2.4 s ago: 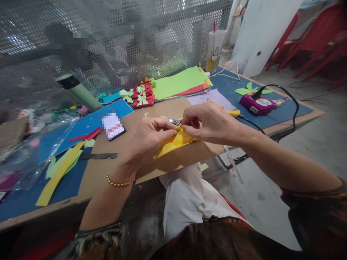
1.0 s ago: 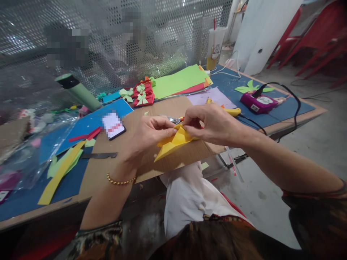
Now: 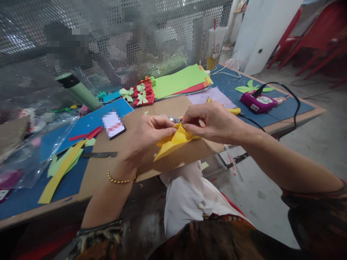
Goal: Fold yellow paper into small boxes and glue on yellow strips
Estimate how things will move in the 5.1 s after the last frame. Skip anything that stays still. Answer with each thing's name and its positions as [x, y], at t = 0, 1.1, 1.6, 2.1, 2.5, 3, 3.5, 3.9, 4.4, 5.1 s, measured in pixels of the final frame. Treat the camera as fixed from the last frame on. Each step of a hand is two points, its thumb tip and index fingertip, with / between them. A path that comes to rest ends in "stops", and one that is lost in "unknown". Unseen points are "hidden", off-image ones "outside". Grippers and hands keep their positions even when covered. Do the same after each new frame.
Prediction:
folded yellow paper box: [176, 139] [165, 144] [144, 186] [177, 182] [197, 180] [204, 172] [225, 170] [211, 174] [189, 164] [218, 185]
left hand: [179, 133]/[177, 132] [158, 129]/[163, 131] [154, 200]/[161, 210] unknown
right hand: [187, 125]/[188, 131] [180, 126]/[173, 125] [190, 168]/[183, 170] [209, 221]/[198, 210] [208, 222]/[213, 157] [207, 187]/[206, 160] [229, 194]/[223, 175] [217, 202]/[210, 180] [234, 183]/[214, 169] [239, 192]/[210, 156]

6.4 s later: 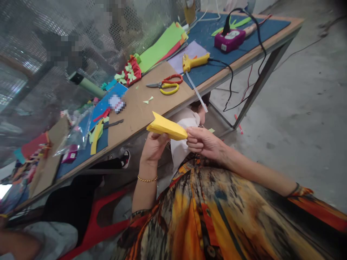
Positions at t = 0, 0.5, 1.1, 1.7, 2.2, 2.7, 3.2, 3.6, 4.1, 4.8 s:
folded yellow paper box: [167, 128] [171, 129] [171, 130] [173, 126] [169, 129] [169, 130] [176, 126] [176, 131] [178, 129] [171, 128]
left hand: [168, 132]/[166, 129] [174, 132]/[174, 136] [175, 133]/[175, 136] [180, 131]/[179, 133] [179, 134]/[181, 137] [180, 136]/[181, 147] [189, 135]/[186, 140] [189, 137]/[187, 138] [183, 137]/[187, 134] [172, 135]/[175, 134]
right hand: [185, 130]/[192, 136] [183, 134]/[191, 138] [180, 135]/[191, 141] [181, 141]/[177, 118] [186, 140]/[182, 119] [187, 143]/[178, 130] [186, 140]/[182, 125] [188, 137]/[180, 128] [189, 137]/[181, 129] [184, 140]/[178, 133]

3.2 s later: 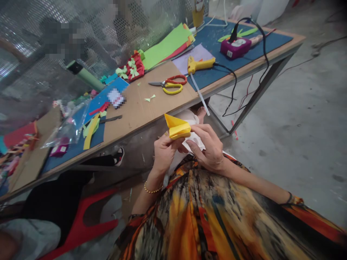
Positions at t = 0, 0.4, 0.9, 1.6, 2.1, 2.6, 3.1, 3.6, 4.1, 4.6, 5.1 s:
folded yellow paper box: [177, 127] [178, 132] [179, 130] [172, 128] [170, 143] [175, 144] [177, 155] [176, 128] [177, 125] [178, 125] [165, 118]
left hand: [190, 137]/[186, 142] [190, 139]/[187, 140] [184, 139]/[188, 135] [173, 136]/[176, 134] [157, 141]/[163, 142] [168, 143]/[172, 143] [172, 163]/[174, 151] [174, 137]/[177, 134] [181, 132]/[176, 134] [179, 133]/[179, 138] [157, 118]/[160, 120]
right hand: [187, 141]/[184, 126] [189, 139]/[182, 129] [189, 139]/[184, 130] [184, 142]/[179, 134] [183, 127]/[175, 118] [183, 144]/[178, 140] [189, 150]/[183, 142] [185, 139]/[178, 134] [180, 140]/[179, 126] [180, 139]/[179, 125] [184, 133]/[182, 122]

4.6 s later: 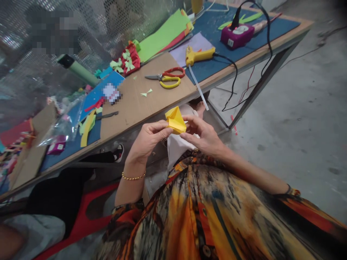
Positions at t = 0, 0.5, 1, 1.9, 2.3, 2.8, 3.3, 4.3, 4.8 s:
folded yellow paper box: [176, 121] [162, 114] [160, 113] [168, 116] [170, 117] [172, 116] [166, 116] [166, 113] [172, 131]
left hand: [177, 129]/[176, 134] [153, 114]/[156, 116] [143, 111]/[150, 119] [154, 113]/[159, 117] [160, 113]/[165, 120] [158, 112]/[165, 117] [165, 125]/[170, 124] [167, 127]/[165, 118] [165, 128]/[167, 117]
right hand: [178, 135]/[177, 121] [182, 129]/[180, 118] [185, 124]/[185, 129] [176, 132]/[171, 112] [172, 130]/[167, 104] [176, 128]/[173, 103] [175, 137]/[180, 104] [177, 122]/[178, 118] [180, 128]/[182, 129]

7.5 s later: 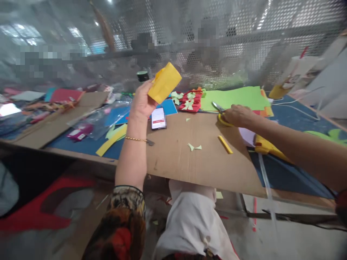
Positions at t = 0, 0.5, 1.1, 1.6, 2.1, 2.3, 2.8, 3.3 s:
folded yellow paper box: [164, 82] [205, 124] [206, 126] [207, 131] [207, 134] [206, 132] [210, 138] [211, 134]
left hand: [159, 80]/[159, 79] [201, 120]/[203, 117] [204, 125]/[208, 117] [206, 130]/[211, 122] [206, 131]/[211, 123] [205, 130]/[210, 122] [211, 114]/[210, 124] [208, 127]/[204, 128]

